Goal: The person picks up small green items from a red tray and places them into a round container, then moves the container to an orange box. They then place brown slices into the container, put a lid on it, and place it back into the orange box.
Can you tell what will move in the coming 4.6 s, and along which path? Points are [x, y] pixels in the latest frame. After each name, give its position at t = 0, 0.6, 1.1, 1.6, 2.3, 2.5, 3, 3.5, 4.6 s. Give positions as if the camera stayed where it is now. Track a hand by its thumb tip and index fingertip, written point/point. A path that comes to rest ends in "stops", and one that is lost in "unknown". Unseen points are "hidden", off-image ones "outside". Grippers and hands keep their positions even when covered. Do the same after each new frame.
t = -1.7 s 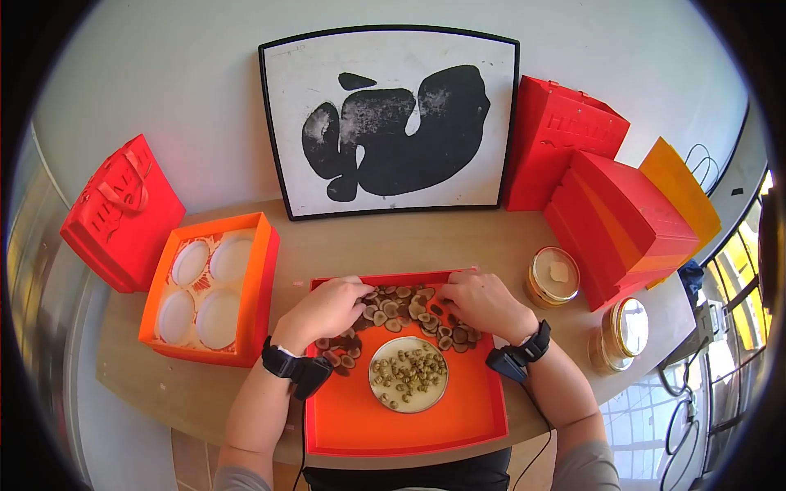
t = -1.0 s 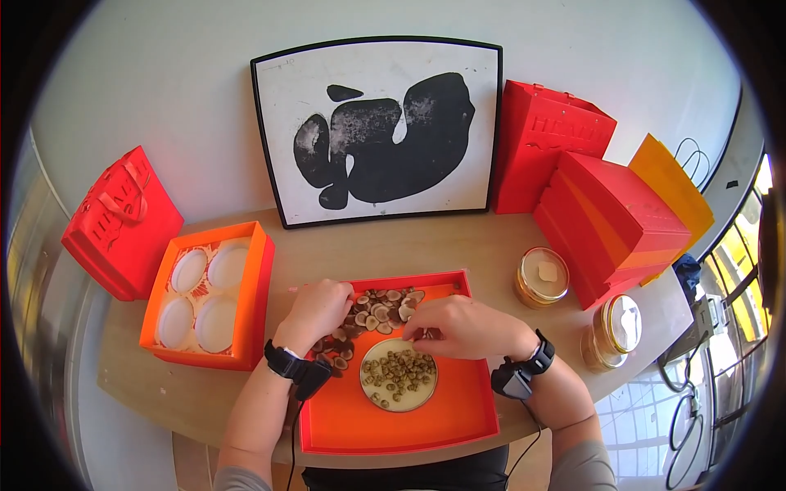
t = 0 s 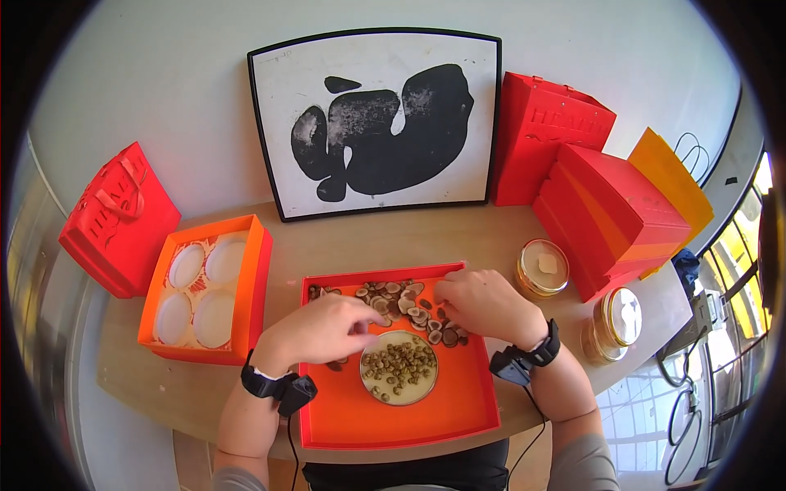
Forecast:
left hand: [375, 343]/[378, 330] [354, 307]/[367, 289] [343, 303]/[349, 300] [351, 303]/[364, 289] [359, 322]/[359, 316] [360, 318]/[359, 312] [373, 324]/[385, 313] [358, 305]/[380, 286] [354, 304]/[369, 291]
right hand: [450, 306]/[444, 299] [459, 288]/[459, 288] [429, 338]/[418, 327] [463, 287]/[463, 289] [431, 317]/[426, 309] [429, 315]/[413, 300] [430, 306]/[411, 288] [435, 300]/[407, 281] [427, 299]/[425, 297]

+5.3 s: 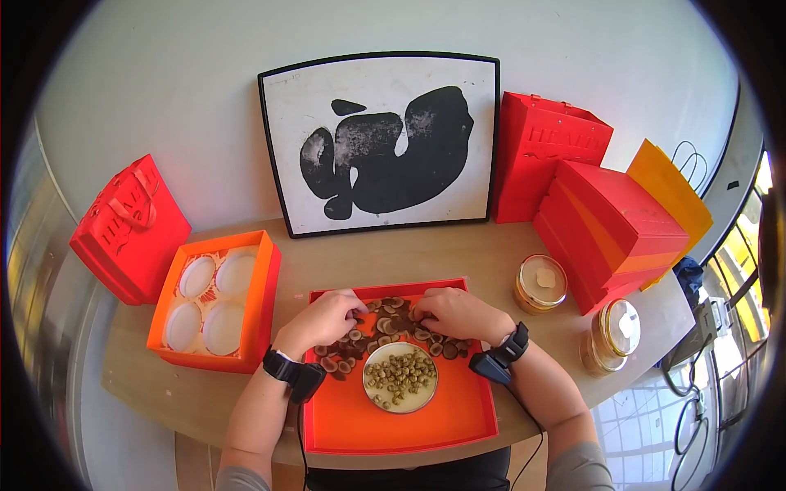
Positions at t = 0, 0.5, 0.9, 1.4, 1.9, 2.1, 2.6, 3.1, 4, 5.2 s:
left hand: [352, 322]/[362, 314] [349, 323]/[357, 315] [350, 314]/[356, 307] [354, 324]/[358, 309] [321, 317]/[326, 314] [322, 315]/[325, 312] [348, 307]/[351, 297] [353, 316]/[367, 306] [339, 312]/[342, 307] [317, 316]/[319, 316]
right hand: [425, 322]/[418, 316] [428, 333]/[422, 329] [442, 324]/[434, 323] [440, 328]/[437, 324] [425, 346]/[418, 340] [427, 341]/[425, 336] [434, 333]/[425, 325] [433, 333]/[426, 326] [435, 331]/[429, 323] [441, 331]/[432, 322]

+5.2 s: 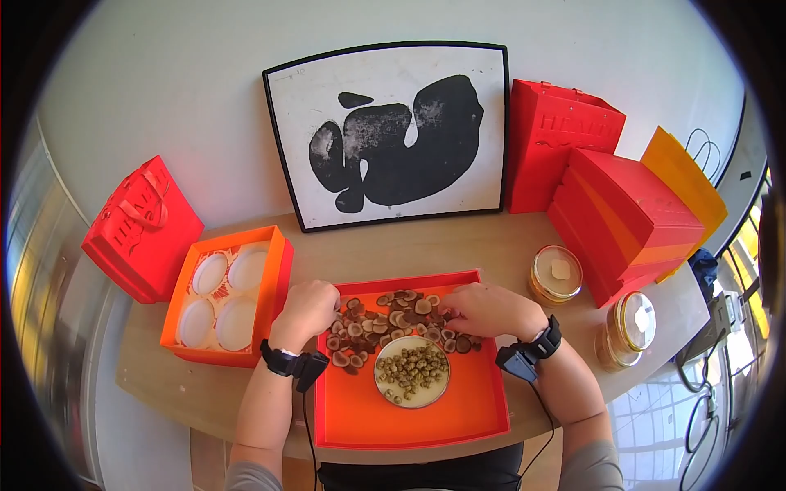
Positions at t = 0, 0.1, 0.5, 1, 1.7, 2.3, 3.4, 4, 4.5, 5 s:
left hand: [329, 310]/[331, 310] [329, 310]/[330, 309] [361, 309]/[360, 304] [328, 303]/[337, 301] [371, 329]/[372, 321] [356, 348]/[364, 317] [366, 334]/[382, 329] [334, 289]/[355, 286] [352, 304]/[373, 301] [359, 299]/[380, 290]
right hand: [453, 324]/[445, 315] [454, 323]/[445, 314] [451, 324]/[445, 315] [450, 324]/[443, 316] [449, 326]/[443, 316] [447, 326]/[440, 313] [441, 323]/[442, 310] [440, 323]/[443, 310] [442, 324]/[441, 310] [461, 295]/[435, 279]

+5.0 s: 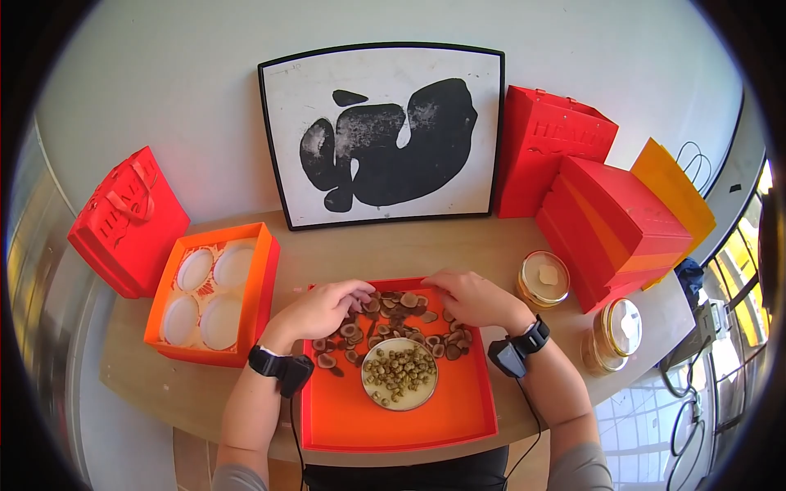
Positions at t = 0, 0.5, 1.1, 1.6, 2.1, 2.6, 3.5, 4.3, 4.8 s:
round clear container with gold rim: [399, 374] [399, 374] [399, 375] [409, 407] stops
left hand: [346, 300]/[368, 291] [361, 312]/[377, 302] [382, 335]/[393, 334] [373, 352]/[374, 353] [359, 355]/[360, 327] [368, 325]/[361, 318] [357, 322]/[371, 316] [360, 321]/[363, 313] [360, 305]/[365, 311]
right hand: [449, 298]/[424, 281] [470, 304]/[449, 303] [454, 336]/[431, 338] [436, 337]/[401, 330] [416, 341]/[396, 318] [412, 337]/[406, 324] [416, 334]/[399, 317] [415, 333]/[411, 322] [414, 332]/[404, 319]

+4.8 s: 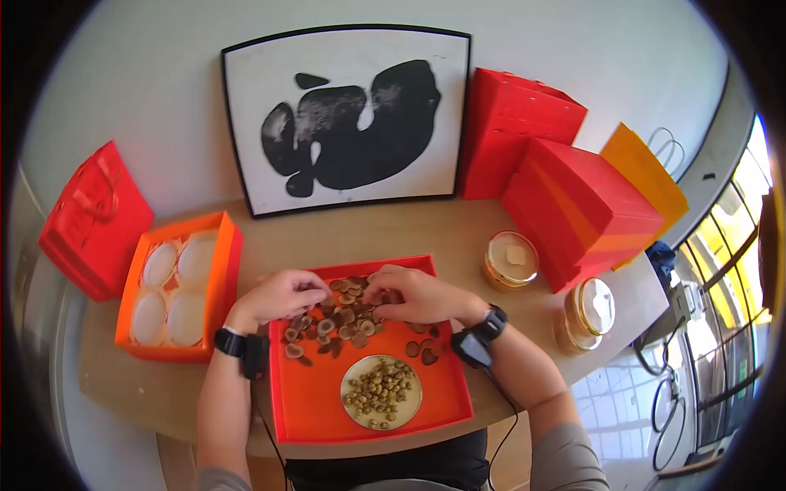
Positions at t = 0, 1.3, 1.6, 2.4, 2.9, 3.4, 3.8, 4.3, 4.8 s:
right hand: [380, 316]/[369, 304] [379, 397]/[355, 391] [381, 396]/[354, 390] [404, 364]/[391, 363] [389, 372]/[375, 366] [380, 393]/[353, 387] [454, 264]/[445, 238] [495, 274]/[498, 228] [493, 282]/[491, 242]

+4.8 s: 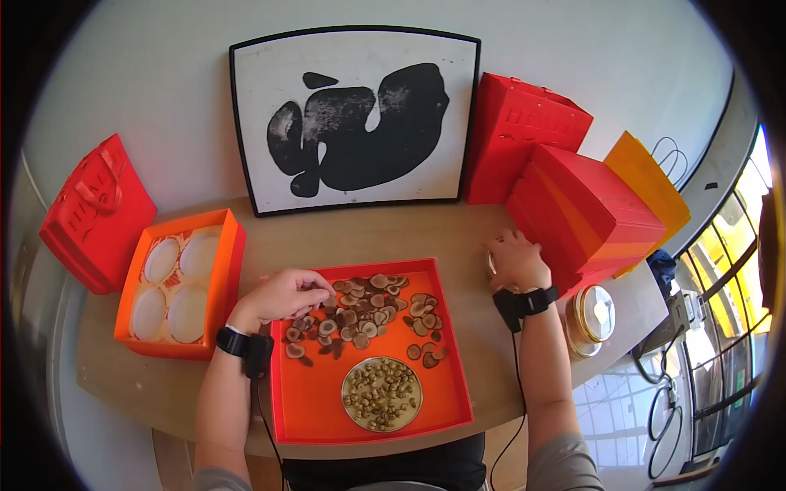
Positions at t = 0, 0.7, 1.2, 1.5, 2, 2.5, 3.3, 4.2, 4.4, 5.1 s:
round clear container with gold rim: [381, 394] [381, 394] [381, 394] [379, 401] [370, 368] [364, 365] [378, 367] [231, 267] [187, 244] [203, 245]
clear round lid with gold rim and label: [508, 260] [376, 388] [377, 397] [378, 399] [367, 365] [364, 364] [384, 367] [217, 265] [181, 238] [201, 243]
left hand: [326, 294]/[332, 298] [327, 293]/[332, 297] [327, 294]/[332, 299] [327, 294]/[332, 298] [327, 294]/[332, 299] [330, 296]/[335, 299] [382, 416]/[382, 352] [244, 306]/[206, 238] [197, 260]/[172, 226] [209, 265]/[193, 226]
right hand: [496, 287]/[495, 247] [379, 430]/[338, 384] [383, 441]/[341, 396] [376, 439]/[343, 400] [357, 403]/[329, 351] [360, 405]/[327, 354] [391, 276]/[379, 275] [390, 282]/[379, 284] [387, 284]/[376, 283] [382, 292]/[372, 291]

